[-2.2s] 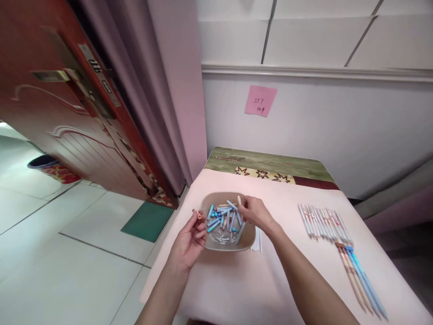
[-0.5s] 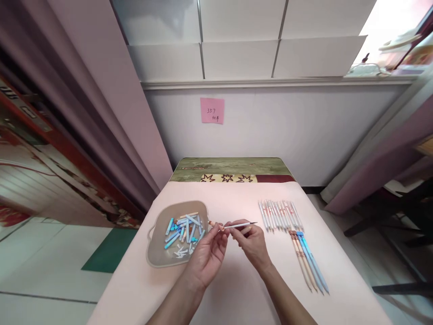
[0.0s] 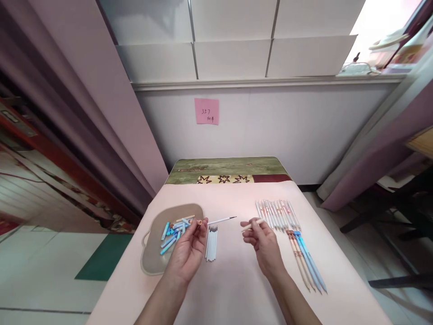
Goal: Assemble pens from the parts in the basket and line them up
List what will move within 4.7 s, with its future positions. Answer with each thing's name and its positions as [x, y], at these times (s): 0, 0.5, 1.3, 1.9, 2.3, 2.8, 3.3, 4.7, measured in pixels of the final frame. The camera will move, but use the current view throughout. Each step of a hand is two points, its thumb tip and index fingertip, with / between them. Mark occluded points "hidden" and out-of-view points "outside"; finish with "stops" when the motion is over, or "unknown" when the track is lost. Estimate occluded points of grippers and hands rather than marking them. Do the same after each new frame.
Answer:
beige upper pen barrel with orange print: [199, 223] [197, 225] [201, 226] [211, 230] [211, 232] [209, 231] [213, 232] [209, 231]
beige lower pen barrel: [252, 225] [250, 221] [232, 242] [239, 242] [235, 244] [232, 245] [233, 246] [229, 247]
white pen refill: [221, 220] [220, 224] [216, 233] [223, 233] hidden hidden hidden hidden
left hand: [197, 224]/[198, 222] [197, 226]/[197, 223] [200, 226]/[200, 224] [214, 230]/[213, 230] [217, 231]/[216, 231] [216, 230]/[215, 231] [221, 233]/[220, 233] [218, 236]/[220, 234]
right hand: [252, 222]/[249, 223] [253, 220]/[252, 217] [235, 247]/[236, 242] [238, 244]/[237, 240] [236, 245]/[234, 242] [232, 247]/[232, 245] [233, 248]/[233, 247] [232, 251]/[232, 250]

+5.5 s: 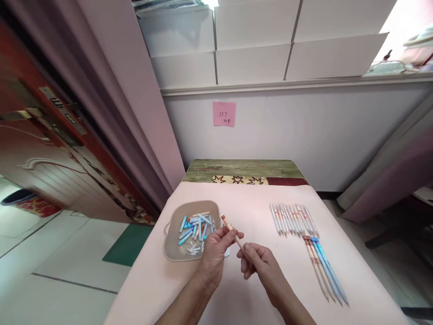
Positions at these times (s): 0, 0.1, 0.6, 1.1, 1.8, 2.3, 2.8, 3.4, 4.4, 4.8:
beige upper pen barrel with orange print: [227, 225] [228, 225] [228, 230] [232, 230] [227, 234] [229, 236] [230, 240] [261, 246] [301, 245] [306, 244]
beige lower pen barrel: [241, 246] [241, 247] [238, 251] [241, 255] [240, 255] [242, 258] [243, 260] [273, 271] [309, 266] [313, 265]
small brown pen topper: hidden hidden hidden hidden [218, 224] [221, 224] [225, 233] [256, 235] [298, 235] [302, 237]
left hand: [237, 230]/[238, 234] [237, 231]/[238, 234] [223, 229]/[226, 229] [196, 219]/[194, 214] [216, 224]/[215, 220] [220, 225]/[219, 221] [224, 229]/[222, 225] [248, 248]/[243, 232] [222, 291]/[220, 283] [219, 289]/[218, 284]
right hand: [245, 244]/[239, 257] [241, 249]/[241, 253] [239, 254]/[238, 259] [241, 255]/[238, 261] [241, 260]/[238, 257] [243, 262]/[240, 260] [243, 264]/[241, 261] [277, 276]/[277, 279] [312, 268]/[320, 264] [315, 267]/[331, 261]

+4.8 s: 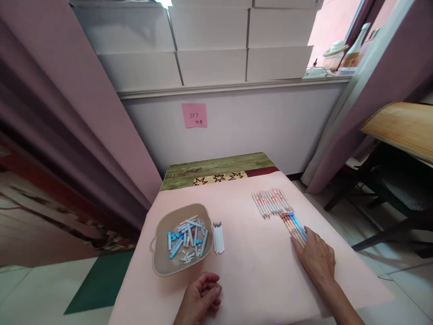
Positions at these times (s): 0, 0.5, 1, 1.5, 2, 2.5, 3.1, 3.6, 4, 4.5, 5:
beige lower pen barrel: [294, 237] [299, 248] stops
beige lower pen barrel: [189, 221] [189, 221] [189, 221] [189, 221] [189, 221] [191, 220] [170, 219] [176, 228] [181, 237] [188, 251] [195, 248]
beige upper pen barrel with orange print: hidden hidden [181, 248] [181, 248] [181, 248] [181, 248] [181, 248] [187, 244] [193, 240] [201, 236] [222, 224]
left hand: [221, 286]/[219, 283] [175, 242]/[177, 238] [175, 240]/[181, 240] [182, 243]/[186, 246] [170, 244]/[172, 245] [188, 220]/[190, 223] [174, 221]/[177, 220] [184, 246]/[186, 245] [180, 241]/[179, 245] [198, 245]/[195, 251] [190, 233]/[195, 231]
right hand: [295, 237]/[305, 229] [253, 246]/[257, 233] [235, 250]/[236, 240] [224, 240]/[227, 243] [223, 239]/[226, 245] [223, 242]/[225, 247] [223, 241]/[226, 246] [223, 244]/[225, 248] [223, 245]/[225, 249] [207, 239]/[207, 243] [216, 229]/[218, 228]

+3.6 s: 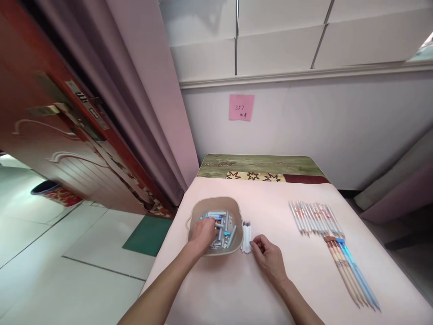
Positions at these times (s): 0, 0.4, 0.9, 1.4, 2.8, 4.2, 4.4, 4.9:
beige lower pen barrel: [211, 212] [215, 222] [222, 238] [228, 238] [182, 253] [211, 253] [212, 255] [208, 256]
beige upper pen barrel with orange print: [219, 231] [226, 230] [236, 229] [260, 225] [179, 233] [212, 229] [213, 229] [207, 231]
small white click plunger: hidden hidden hidden hidden hidden [215, 223] [214, 227] [205, 231]
left hand: [215, 231]/[216, 230] [212, 226]/[210, 228] [234, 238]/[230, 243] [227, 223]/[231, 224] [172, 227]/[176, 233] [206, 225]/[209, 228] [208, 226]/[211, 227] [203, 227]/[206, 231]
right hand: [253, 243]/[254, 248] [253, 244]/[254, 248] [243, 235]/[241, 238] [255, 229]/[254, 228] [219, 236]/[218, 233] [218, 224]/[219, 222] [216, 227]/[216, 227] [206, 234]/[206, 231]

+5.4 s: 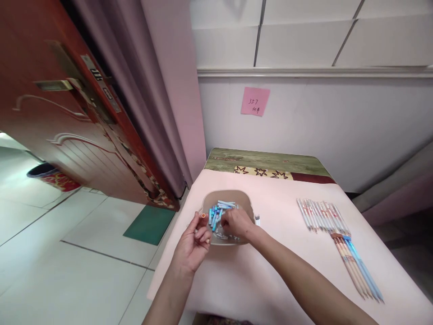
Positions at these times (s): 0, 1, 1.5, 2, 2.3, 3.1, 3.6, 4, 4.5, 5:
beige lower pen barrel: [206, 240] [225, 239] [215, 235] [204, 232] [203, 236] [205, 238] [208, 238] [231, 242] [244, 248] [247, 244]
beige upper pen barrel with orange print: [203, 216] [226, 217] [232, 219] [200, 208] [199, 213] [202, 215] [206, 215] [232, 216] [242, 222] [245, 222]
small white click mechanism piece: hidden hidden hidden hidden hidden hidden hidden [241, 214] [247, 221] [268, 224]
left hand: [197, 214]/[200, 215] [220, 213]/[223, 216] [232, 216]/[231, 218] [199, 208]/[200, 211] [196, 211]/[197, 214] [199, 213]/[200, 215] [203, 213]/[204, 215] [227, 213]/[231, 215] [242, 217]/[243, 217] [243, 219]/[246, 220]
right hand: [228, 224]/[224, 225] [238, 217]/[236, 217] [240, 221]/[241, 223] [237, 211]/[236, 213] [232, 221]/[229, 223] [225, 235]/[225, 226] [231, 225]/[227, 226] [244, 215]/[243, 213] [251, 223]/[249, 222] [273, 228]/[269, 224]

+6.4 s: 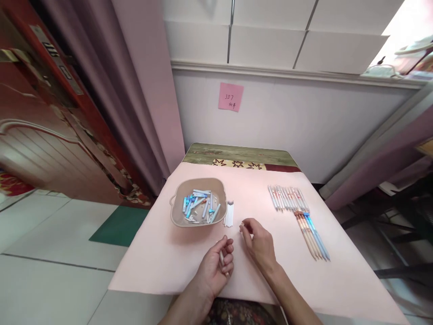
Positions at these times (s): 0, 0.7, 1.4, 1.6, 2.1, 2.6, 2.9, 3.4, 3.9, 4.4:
beige lower pen barrel: [222, 260] [228, 249] [228, 249] [225, 243] [227, 253] [224, 252] [225, 251] [218, 243] [221, 243] [218, 240]
beige upper pen barrel with orange print: [228, 242] [239, 231] [242, 232] [242, 232] [236, 238] [233, 239] [234, 239] [238, 235] [227, 228] [220, 220]
left hand: [226, 236]/[231, 240] [234, 228]/[238, 230] [227, 226]/[236, 232] [233, 233]/[237, 230] [231, 234]/[231, 237] [229, 235]/[227, 238] [231, 236]/[229, 238] [232, 235]/[233, 231] [225, 227]/[226, 228] [214, 219]/[218, 218]
right hand: [245, 227]/[243, 228] [247, 229]/[249, 223] [251, 234]/[250, 229] [252, 233]/[251, 230] [248, 240]/[251, 251] [243, 240]/[244, 252] [243, 241]/[243, 248] [245, 240]/[244, 235] [239, 248]/[239, 244] [238, 239]/[235, 239]

